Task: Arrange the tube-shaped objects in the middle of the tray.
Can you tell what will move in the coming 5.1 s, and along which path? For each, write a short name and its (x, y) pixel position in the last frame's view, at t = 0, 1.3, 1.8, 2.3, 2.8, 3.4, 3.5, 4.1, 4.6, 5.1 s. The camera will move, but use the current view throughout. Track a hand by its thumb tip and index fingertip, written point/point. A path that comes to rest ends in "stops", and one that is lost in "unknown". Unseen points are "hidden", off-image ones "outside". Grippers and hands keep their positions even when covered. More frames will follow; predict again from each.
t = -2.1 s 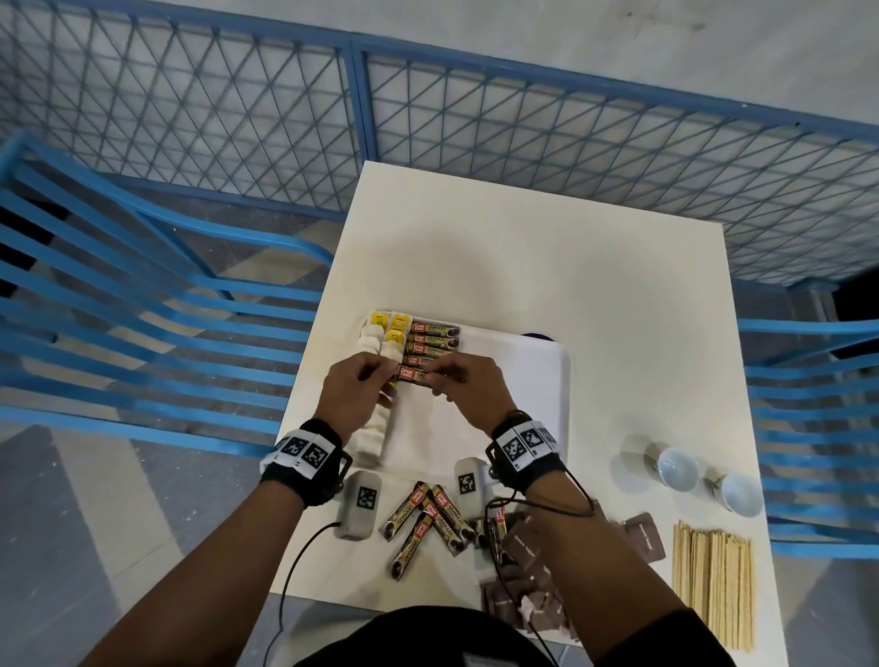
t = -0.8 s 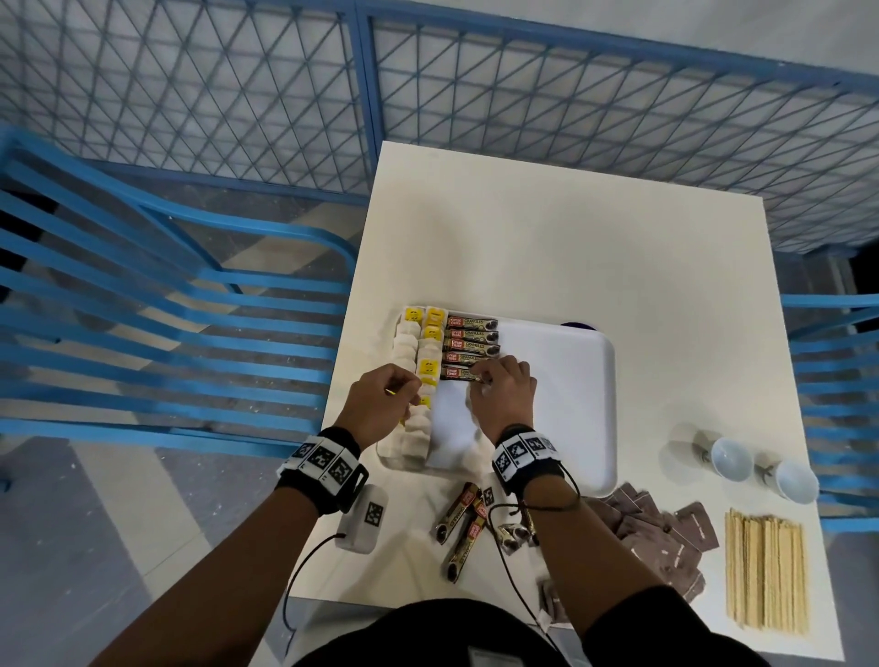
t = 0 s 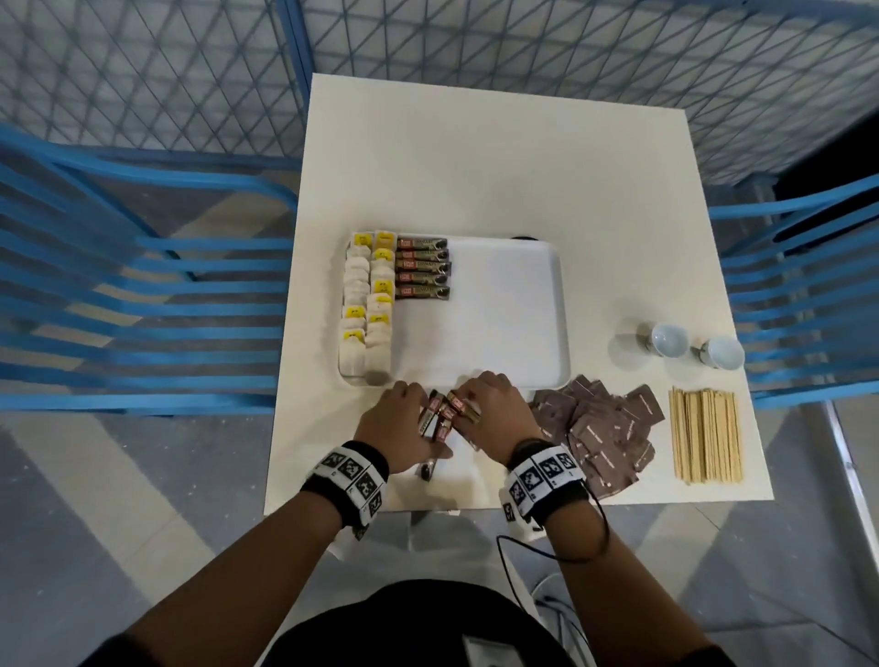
dark coffee stick sachet: (459, 407) (444, 298) (390, 285) (408, 289) (421, 307) (411, 295) (412, 294) hidden hidden hidden
dark coffee stick sachet: hidden (387, 332) (375, 329) (364, 326) (354, 323) (350, 310) (352, 307) (373, 287) (387, 288) (388, 291)
dark coffee stick sachet: hidden (373, 338) (365, 333) (358, 328) (351, 323) (345, 311) (344, 308) (336, 280) (330, 285) (343, 288)
dark coffee stick sachet: (431, 415) (368, 339) (349, 276) (351, 287) (350, 321) (342, 312) (339, 307) (327, 282) (326, 285) (340, 288)
left hand: (451, 454)/(426, 408) (365, 302)/(377, 300) (390, 280)/(380, 288) (387, 279)/(373, 298) (358, 299)/(372, 306) (362, 286)/(357, 297) (363, 286)/(356, 294) (366, 280)/(361, 281) (360, 282)/(355, 291) (371, 284)/(374, 292)
right hand: (457, 417)/(459, 401) (442, 299)/(441, 294) (402, 294)/(407, 293) (409, 304)/(409, 282) (434, 322)/(432, 307) (427, 315)/(426, 295) (425, 314)/(427, 292) (385, 299)/(388, 296) (414, 286)/(413, 284) (396, 295)/(394, 283)

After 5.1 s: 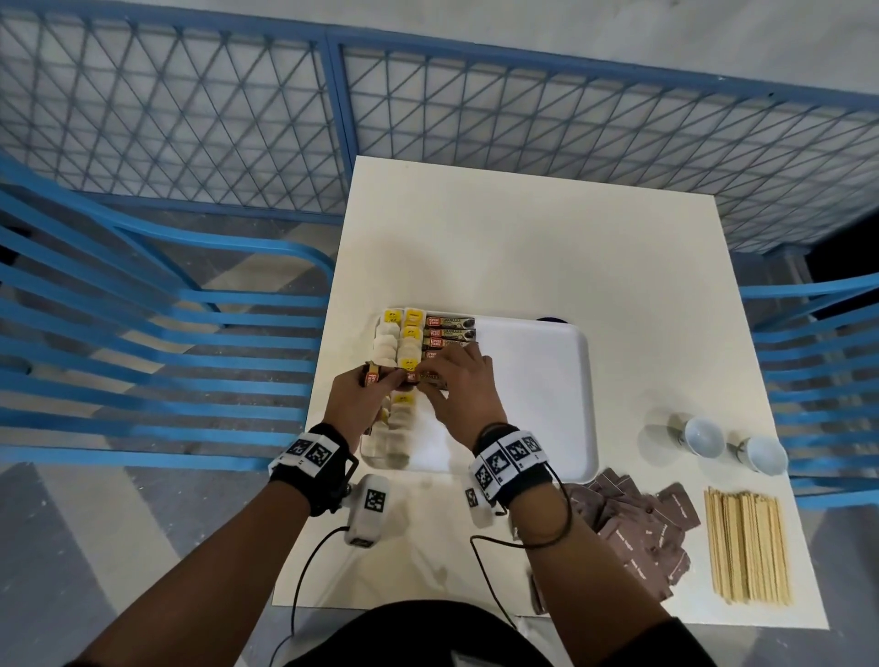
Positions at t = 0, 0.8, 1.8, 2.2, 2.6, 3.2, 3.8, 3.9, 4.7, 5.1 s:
dark coffee stick sachet: (416, 378) (433, 397) (441, 392) stops
dark coffee stick sachet: (372, 374) (371, 390) (404, 396) (401, 389) (413, 393) (442, 399) stops
dark coffee stick sachet: (369, 374) (365, 379) (357, 376) (356, 377) (357, 380) (353, 384) (361, 383) (361, 383) (391, 401) (404, 392)
left hand: (400, 372)/(401, 378) (380, 379)/(390, 374) (387, 382)/(387, 380) (393, 387)/(393, 382) (391, 387)/(392, 385) (378, 379)/(378, 385) (363, 392)/(379, 389) (363, 391)/(380, 389) (386, 389)/(391, 380) (396, 396)/(395, 389)
right hand: (424, 383)/(422, 370) (443, 407)/(443, 400) (443, 389)/(443, 379) (414, 392)/(416, 389) (440, 390)/(432, 383) (447, 408)/(450, 396) (448, 420)/(448, 404) (444, 423)/(447, 406) (434, 397)/(435, 390) (414, 399)/(419, 395)

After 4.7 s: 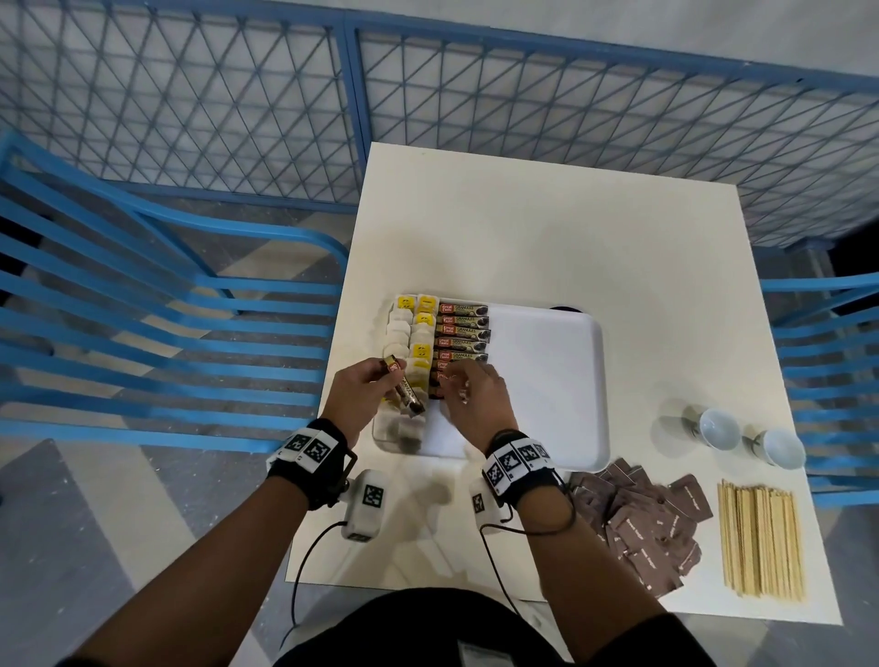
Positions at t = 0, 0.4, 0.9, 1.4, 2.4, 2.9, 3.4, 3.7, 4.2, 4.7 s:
dark coffee stick sachet: (404, 385) (417, 376) (432, 383) (456, 400) (450, 402) stops
dark coffee stick sachet: hidden hidden hidden hidden hidden hidden (548, 509) (552, 503) (541, 485) (557, 451)
dark coffee stick sachet: hidden hidden hidden hidden hidden hidden hidden (539, 513) (523, 486) (483, 458)
dark coffee stick sachet: hidden hidden hidden hidden hidden hidden (530, 500) (535, 501) (518, 487) (480, 459)
left hand: (399, 373)/(404, 364) (409, 380)/(407, 374) (407, 383)/(406, 381) (405, 394)/(407, 397) (398, 416)/(402, 418) (405, 420)/(409, 422) (504, 487)/(496, 489) (552, 492)/(525, 498) (522, 496)/(513, 489) (487, 471)/(483, 463)
right hand: (446, 383)/(448, 376) (427, 384)/(432, 380) (456, 382)/(447, 376) (465, 413)/(466, 397) (458, 420)/(462, 404) (460, 418)/(465, 401) (551, 481)/(545, 478) (550, 510)/(566, 494) (548, 499)/(551, 493) (553, 462)/(561, 459)

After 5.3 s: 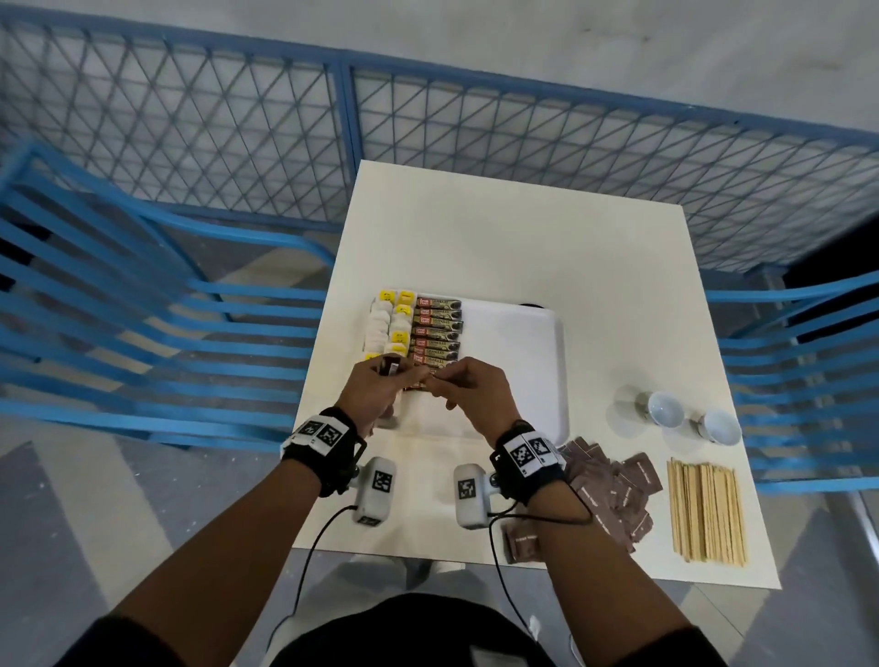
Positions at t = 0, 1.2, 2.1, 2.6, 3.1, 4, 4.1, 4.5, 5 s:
dark coffee stick sachet: (427, 374) (404, 380) (411, 371) (424, 403) (422, 399) hidden hidden hidden (417, 396)
dark coffee stick sachet: (391, 367) (340, 364) (354, 363) (356, 396) (360, 388) (375, 383) (376, 378) (390, 380) (399, 371)
dark coffee stick sachet: (387, 369) (335, 364) (349, 364) (350, 411) (342, 410) (340, 413) (339, 412) hidden hidden
left hand: (425, 368)/(418, 373) (366, 362)/(362, 369) (374, 359)/(375, 369) (357, 380)/(362, 376) (362, 377)/(371, 375) (366, 373)/(373, 364) (362, 379)/(366, 368) (372, 377)/(380, 374) (376, 370)/(374, 372)
right hand: (431, 386)/(441, 381) (424, 391)/(429, 361) (414, 380)/(419, 363) (429, 413)/(432, 402) (427, 408)/(432, 398) (389, 378)/(390, 381) (392, 378)/(391, 378) (398, 391)/(402, 374) (417, 375)/(418, 362)

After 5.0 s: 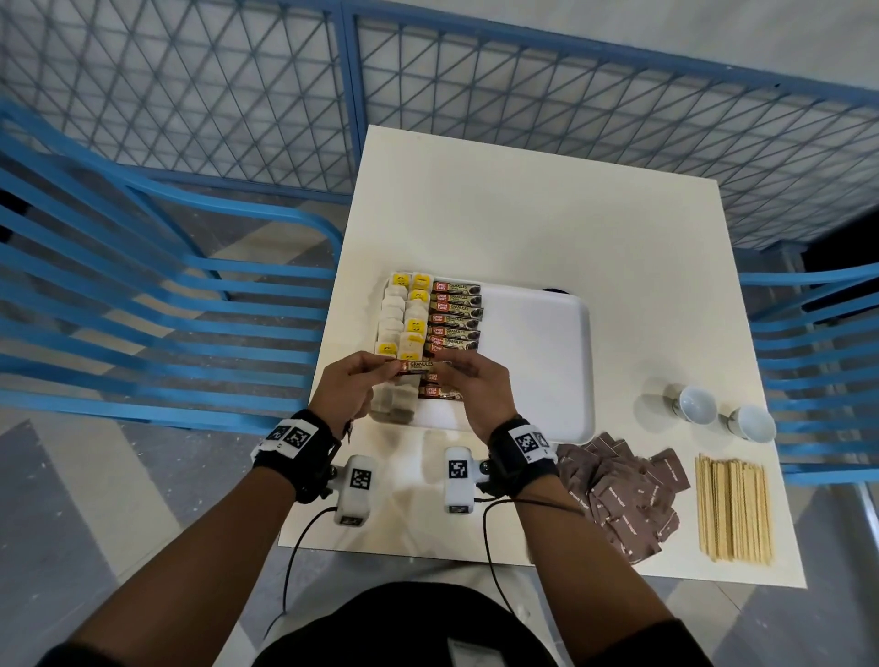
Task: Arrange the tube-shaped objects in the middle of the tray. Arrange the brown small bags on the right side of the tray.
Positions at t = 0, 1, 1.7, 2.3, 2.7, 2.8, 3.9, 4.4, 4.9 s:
dark coffee stick sachet: (419, 366) (444, 408) (439, 406) stops
dark coffee stick sachet: hidden (366, 420) (391, 415) (411, 393) (417, 388) (415, 389) (439, 419) (446, 420) (454, 420)
bunch of small brown bags: (624, 488) (624, 488) (624, 488) (624, 488) (624, 488) (624, 488) (624, 488) (624, 488) (599, 483)
left hand: (394, 365)/(392, 367) (365, 397)/(376, 381) (386, 398)/(387, 383) (385, 390)/(381, 376) (392, 396)/(390, 381) (390, 395)/(389, 385) (389, 390)/(395, 388) (474, 421)/(477, 419) (566, 499)/(591, 457)
right hand: (439, 370)/(440, 356) (444, 416)/(447, 403) (443, 413)/(446, 403) (441, 381)/(438, 399) (432, 391)/(433, 382) (432, 390)/(434, 379) (445, 426)/(448, 413) (525, 433)/(517, 429) (617, 495)/(629, 453)

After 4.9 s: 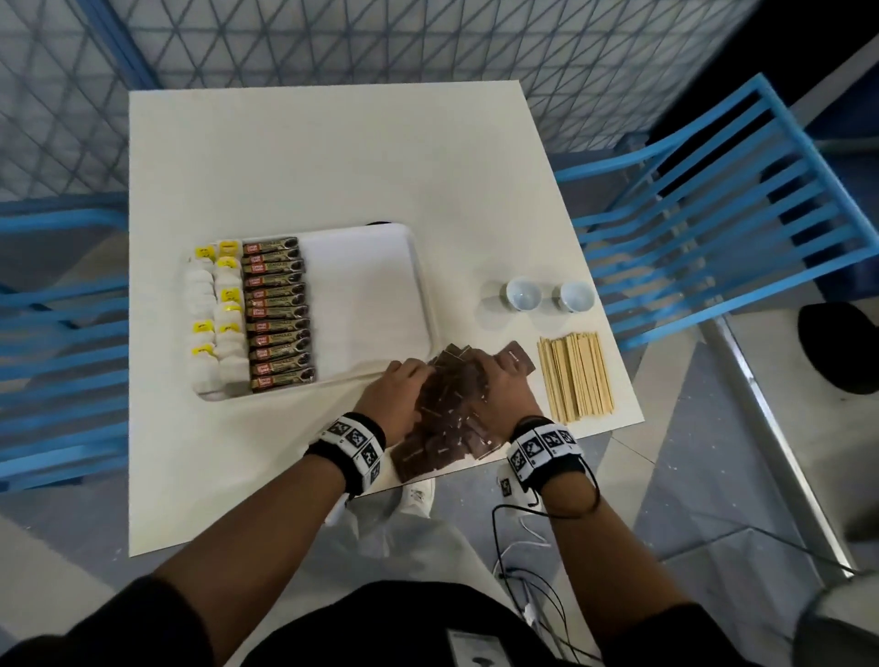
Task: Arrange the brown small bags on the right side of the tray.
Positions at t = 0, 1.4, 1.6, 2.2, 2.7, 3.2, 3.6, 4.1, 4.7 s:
bunch of small brown bags: (453, 392) (404, 299) (355, 305) (274, 300) (278, 305) (270, 297) (266, 298) (246, 311) (245, 299)
small brown bag: hidden hidden hidden (292, 273) (301, 274) (286, 266) (289, 250) (313, 235) (311, 236)
left hand: (416, 415)/(432, 369) (379, 339)/(383, 323) (337, 321)/(355, 313) (268, 270)/(280, 266) (279, 272)/(281, 267) (261, 255)/(262, 258) (273, 270)/(267, 262) (248, 272)/(257, 279) (236, 265)/(242, 266)
right hand: (460, 396)/(471, 356) (428, 304)/(429, 289) (372, 308)/(374, 296) (291, 288)/(308, 280) (298, 277)/(299, 276) (318, 241)/(320, 249) (305, 258)/(309, 255) (321, 240)/(327, 237) (328, 228)/(336, 232)

